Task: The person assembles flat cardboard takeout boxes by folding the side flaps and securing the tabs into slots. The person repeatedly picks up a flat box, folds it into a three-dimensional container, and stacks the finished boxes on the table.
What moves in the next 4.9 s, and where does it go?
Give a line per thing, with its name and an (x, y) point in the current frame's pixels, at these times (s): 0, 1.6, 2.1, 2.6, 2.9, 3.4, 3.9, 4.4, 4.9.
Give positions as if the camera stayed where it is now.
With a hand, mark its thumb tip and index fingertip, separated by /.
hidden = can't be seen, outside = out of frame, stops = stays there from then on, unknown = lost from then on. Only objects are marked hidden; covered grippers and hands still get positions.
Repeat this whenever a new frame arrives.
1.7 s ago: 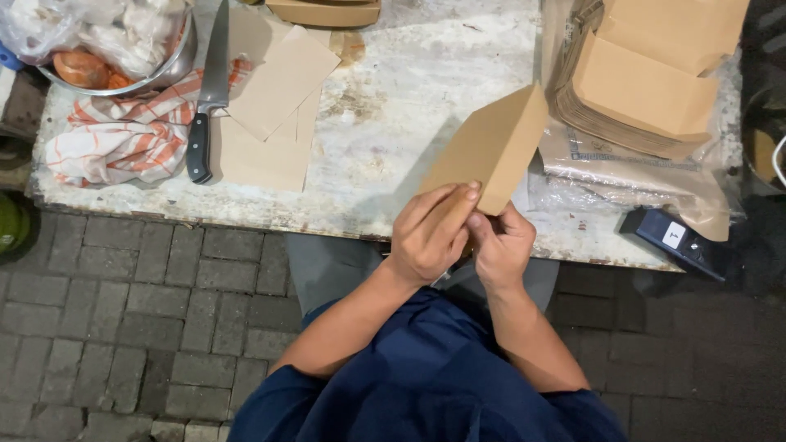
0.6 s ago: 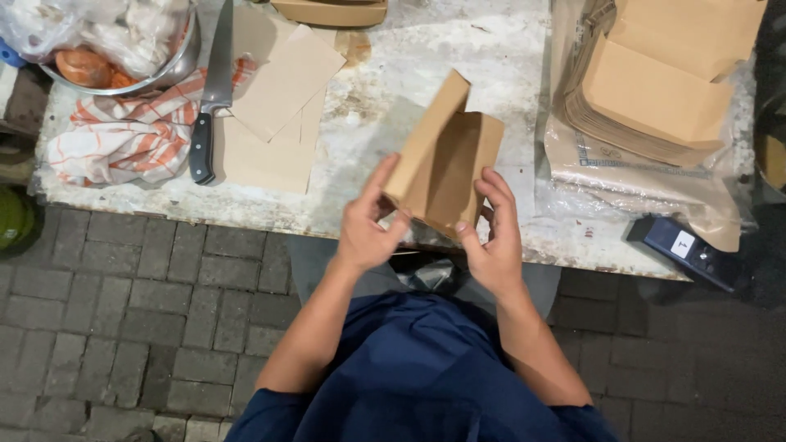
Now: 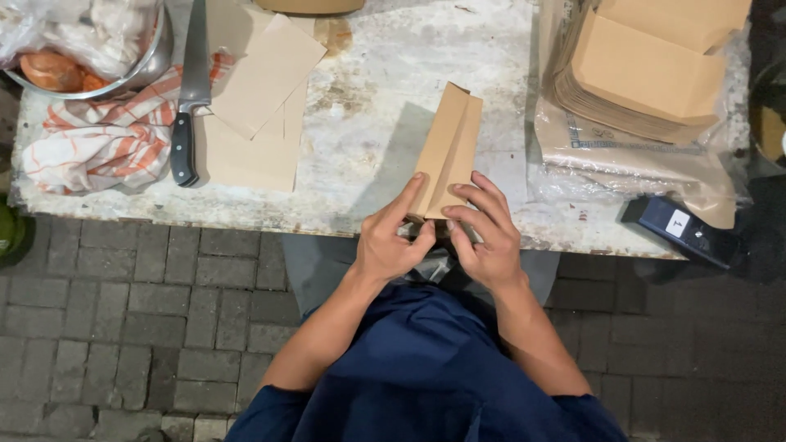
brown cardboard takeout box: (657, 43) (657, 43) (657, 43) (657, 43) (657, 43) (666, 12) (680, 3) (681, 3) outside

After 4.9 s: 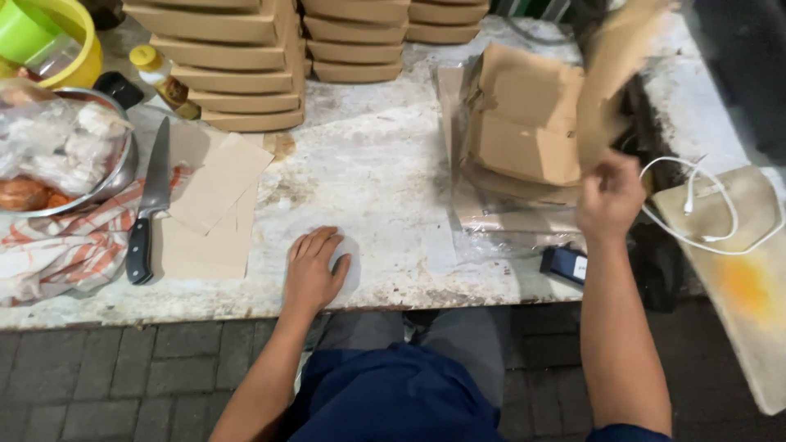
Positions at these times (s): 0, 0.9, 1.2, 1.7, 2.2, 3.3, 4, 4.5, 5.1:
brown cardboard takeout box: (614, 76) (362, 204) (382, 203) (377, 205) (375, 203) (370, 213) (377, 193) (379, 178) (364, 149)
left hand: (348, 258)/(343, 238) (293, 256)/(267, 222) (329, 247)/(333, 252) (332, 251)/(335, 259) (336, 255)/(338, 261) (339, 259)/(337, 266) (366, 254)/(361, 252) (411, 246)/(417, 222) (388, 188)/(393, 185)
right hand: (590, 169)/(592, 168) (471, 226)/(472, 227) (438, 246)/(441, 238) (434, 255)/(435, 243) (433, 273)/(434, 269) (414, 296)/(409, 294) (392, 288)/(391, 279) (431, 320)/(421, 324) (414, 168)/(425, 160)

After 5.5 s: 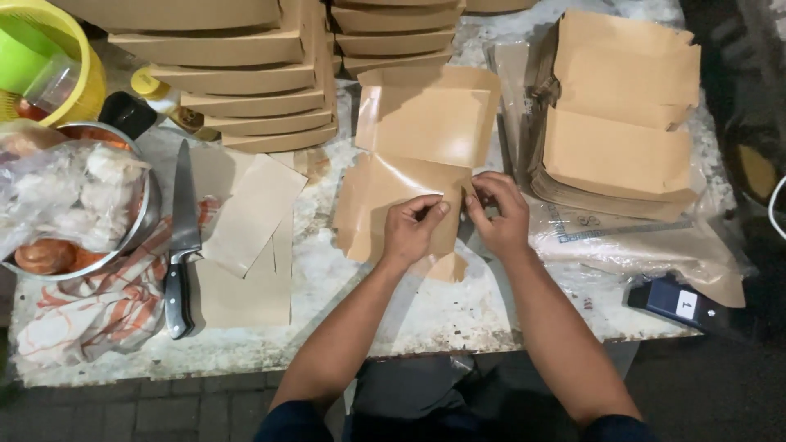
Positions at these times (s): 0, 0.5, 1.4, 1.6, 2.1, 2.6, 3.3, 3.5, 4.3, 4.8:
brown cardboard takeout box: (415, 169) (399, 185) (401, 183) (401, 184) (400, 176) (463, 183) (459, 140) (468, 140) (475, 147) (486, 148)
left hand: (443, 205)/(446, 199) (449, 204)/(448, 198) (454, 206)/(449, 200) (456, 210)/(453, 202) (462, 216)/(463, 198) (403, 188)/(389, 156) (417, 198)/(398, 158) (419, 188)/(414, 157) (433, 195)/(437, 198) (433, 204)/(439, 205)
right hand: (469, 193)/(475, 179) (468, 201)/(459, 194) (464, 202)/(475, 182) (463, 205)/(469, 195) (462, 202)/(466, 180) (522, 167)/(519, 170) (430, 245)/(445, 183) (440, 222)/(437, 188) (470, 210)/(468, 191) (471, 214)/(472, 197)

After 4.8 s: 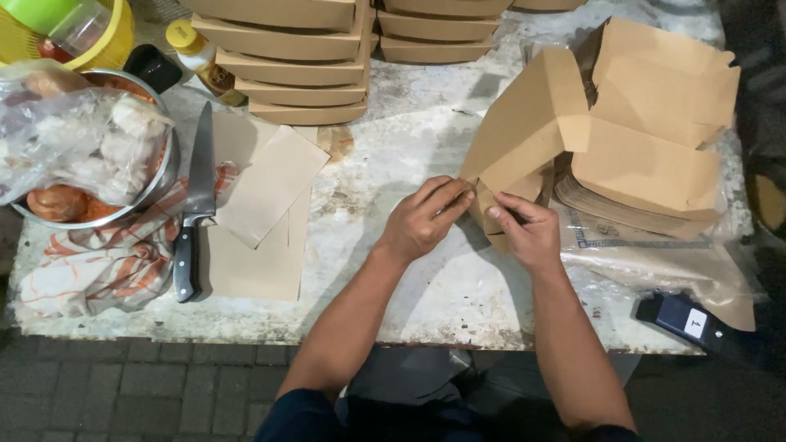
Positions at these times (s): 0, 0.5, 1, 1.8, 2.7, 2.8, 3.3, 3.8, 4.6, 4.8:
brown cardboard takeout box: (522, 145) (534, 158) (565, 158) (538, 166) (501, 171) (484, 166) (464, 158) (424, 178) (418, 192) (430, 182)
left hand: (465, 195)/(470, 196) (462, 199)/(476, 202) (488, 232)/(495, 212) (474, 217)/(462, 221) (446, 188)/(418, 155) (423, 166)/(405, 153) (385, 150)/(403, 156) (479, 203)/(472, 200) (472, 208)/(464, 193) (469, 209)/(463, 191)
right hand: (494, 211)/(496, 195) (483, 217)/(488, 204) (526, 199)/(528, 196) (506, 201)/(503, 200) (530, 198)/(531, 191) (545, 190)/(548, 179) (490, 207)/(515, 168) (476, 217)/(509, 188) (481, 221)/(496, 205) (483, 219)/(500, 213)

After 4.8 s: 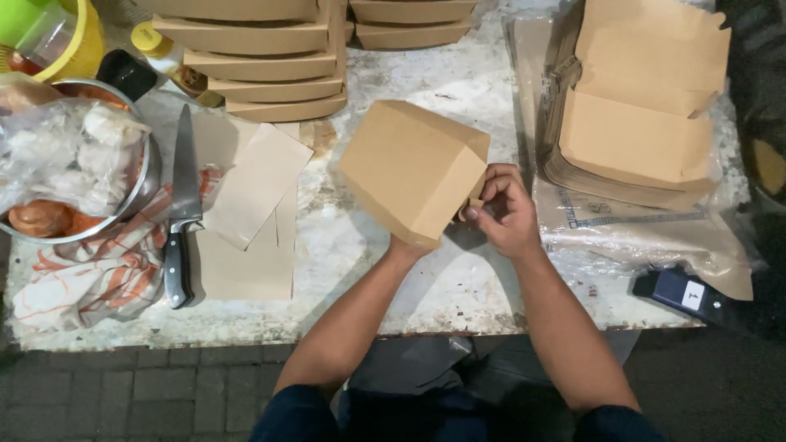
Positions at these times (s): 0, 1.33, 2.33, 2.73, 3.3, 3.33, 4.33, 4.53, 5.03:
brown cardboard takeout box: (414, 172) (417, 160) (465, 144) (462, 167) (473, 142) (468, 137) (414, 143) (415, 150) (419, 156)
left hand: (456, 197)/(448, 179) (461, 214)/(463, 193) (361, 150)/(348, 138) (385, 149)/(386, 126) (405, 168)/(381, 146) (418, 176)/(394, 152) (454, 193)/(445, 188) (460, 199)/(456, 202) (467, 204)/(463, 212)
right hand: (469, 206)/(487, 199) (477, 200)/(500, 178) (513, 161)/(507, 158) (550, 165)/(520, 167) (522, 163)/(523, 155) (512, 170)/(524, 155) (477, 212)/(485, 202) (487, 216)/(488, 210) (478, 221)/(480, 212)

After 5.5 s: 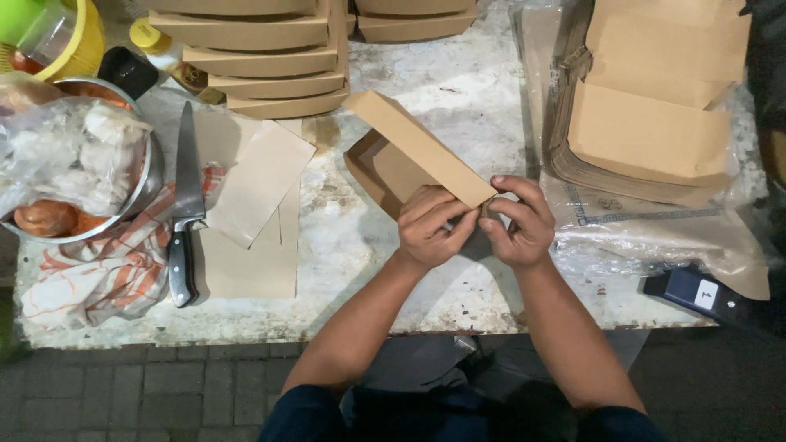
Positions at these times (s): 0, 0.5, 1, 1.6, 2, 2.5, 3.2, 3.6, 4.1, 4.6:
brown cardboard takeout box: (415, 157) (428, 158) (428, 158) (466, 190) (443, 171) (504, 154) (502, 151) (502, 151) (485, 152) (448, 115)
left hand: (478, 202)/(477, 210) (478, 204)/(483, 212) (470, 201)/(489, 208) (396, 164)/(387, 125) (360, 162)/(355, 139) (447, 193)/(455, 182) (455, 205)/(459, 199) (468, 208)/(468, 202) (447, 187)/(438, 184) (381, 159)/(362, 143)
right hand: (485, 215)/(489, 205) (486, 215)/(495, 209) (478, 216)/(506, 205) (543, 196)/(553, 198) (492, 209)/(493, 227) (470, 183)/(480, 170) (480, 205)/(485, 205) (478, 204)/(485, 205) (453, 218)/(463, 190) (482, 182)/(522, 147)

